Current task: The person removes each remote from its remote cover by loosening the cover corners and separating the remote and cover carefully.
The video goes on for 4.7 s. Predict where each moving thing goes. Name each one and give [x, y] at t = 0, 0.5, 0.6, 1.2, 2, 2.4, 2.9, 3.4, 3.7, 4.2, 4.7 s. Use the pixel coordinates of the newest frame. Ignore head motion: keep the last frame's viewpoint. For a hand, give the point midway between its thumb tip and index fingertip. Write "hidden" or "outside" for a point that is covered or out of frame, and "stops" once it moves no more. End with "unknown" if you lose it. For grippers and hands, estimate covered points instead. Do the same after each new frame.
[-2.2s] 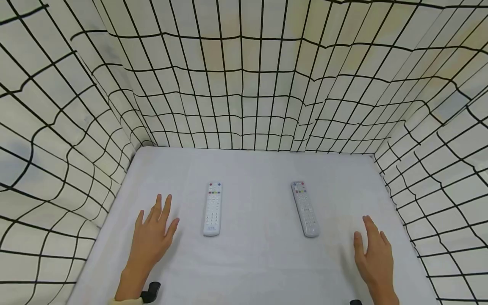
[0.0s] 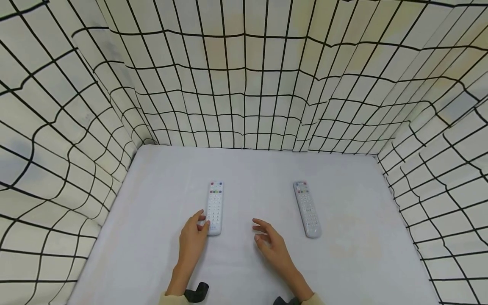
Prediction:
white remote control: [214, 208] [214, 208] [214, 208] [216, 208] [223, 206] [229, 209] [237, 213] [245, 234] [246, 238] [249, 241] [247, 243]
transparent remote cover: [214, 208] [214, 208] [214, 208] [216, 208] [223, 206] [229, 209] [237, 213] [245, 234] [246, 238] [249, 241] [247, 243]
left hand: [197, 216] [198, 219] [198, 219] [199, 219] [206, 214] [215, 209] [225, 212] [234, 213] [235, 213] [233, 216] [228, 217]
right hand: [244, 227] [223, 230] [221, 230] [214, 231] [217, 224] [224, 217] [234, 209] [244, 206] [246, 207] [246, 210] [243, 212]

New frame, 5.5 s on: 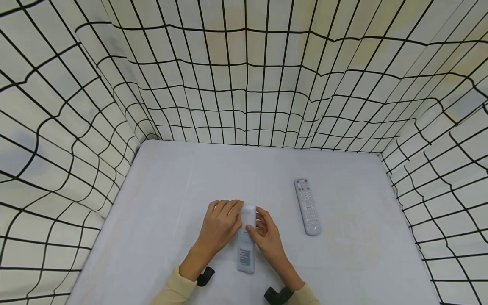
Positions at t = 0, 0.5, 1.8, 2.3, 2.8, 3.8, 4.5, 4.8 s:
left hand: [231, 206] [231, 209] [224, 213] [226, 214] [231, 215] [234, 215] [240, 217] [241, 214]

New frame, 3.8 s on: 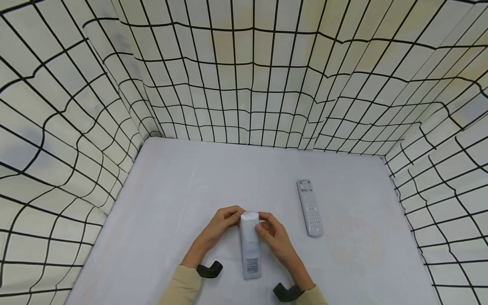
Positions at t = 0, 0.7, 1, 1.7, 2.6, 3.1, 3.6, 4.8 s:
white remote control: [250, 245] [253, 247] [252, 246] [253, 245] [250, 237] stops
transparent remote cover: [250, 245] [253, 247] [252, 246] [253, 245] [250, 237] stops
left hand: [236, 214] [242, 217] [243, 214] [246, 222] [248, 214] [248, 212] [249, 213] [247, 216]
right hand: [246, 219] [250, 217] [252, 216] [252, 214] [253, 210] [254, 208] [255, 208] [257, 210]

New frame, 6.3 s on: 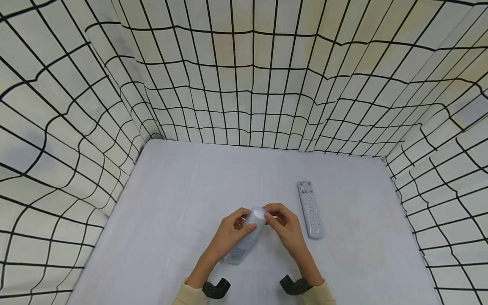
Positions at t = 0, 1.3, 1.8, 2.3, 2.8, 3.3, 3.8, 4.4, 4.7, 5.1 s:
white remote control: [247, 237] [249, 240] [250, 240] [250, 241] [250, 240] [250, 239] [249, 235] [251, 233] [252, 232] [255, 230]
transparent remote cover: [247, 237] [249, 240] [250, 240] [250, 241] [250, 240] [250, 239] [249, 235] [251, 233] [252, 232] [255, 230]
right hand: [255, 213] [260, 211] [260, 210] [260, 210] [261, 211] [259, 212] [257, 213] [258, 211] [260, 209] [263, 206]

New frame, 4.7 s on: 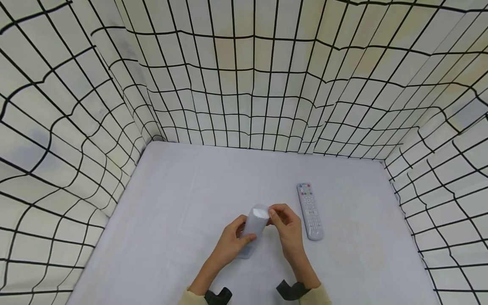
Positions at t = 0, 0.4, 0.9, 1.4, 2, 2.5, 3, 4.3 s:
white remote control: [252, 232] [255, 230] [257, 229] [257, 229] [257, 230] [255, 230] [255, 229] [259, 220]
transparent remote cover: [252, 232] [255, 230] [257, 229] [257, 229] [257, 230] [255, 230] [255, 229] [259, 220]
left hand: [248, 227] [250, 226] [251, 226] [252, 226] [251, 226] [249, 225] [250, 224] [253, 216]
right hand: [260, 209] [263, 206] [263, 205] [263, 205] [261, 207] [260, 207] [257, 210] [264, 197]

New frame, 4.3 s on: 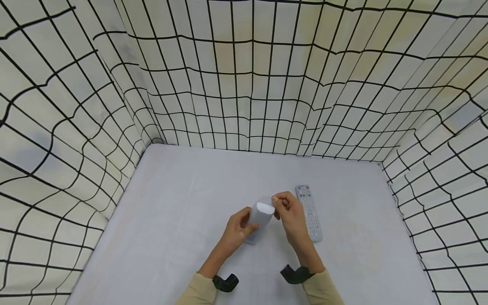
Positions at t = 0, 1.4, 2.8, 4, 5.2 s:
white remote control: [258, 221] [261, 211] stops
transparent remote cover: [258, 221] [261, 211] [260, 213] [259, 217] [259, 220]
left hand: [252, 218] [250, 203] [244, 202] [241, 208] [241, 212]
right hand: [263, 198] [262, 200] [261, 205] [259, 211] [258, 215]

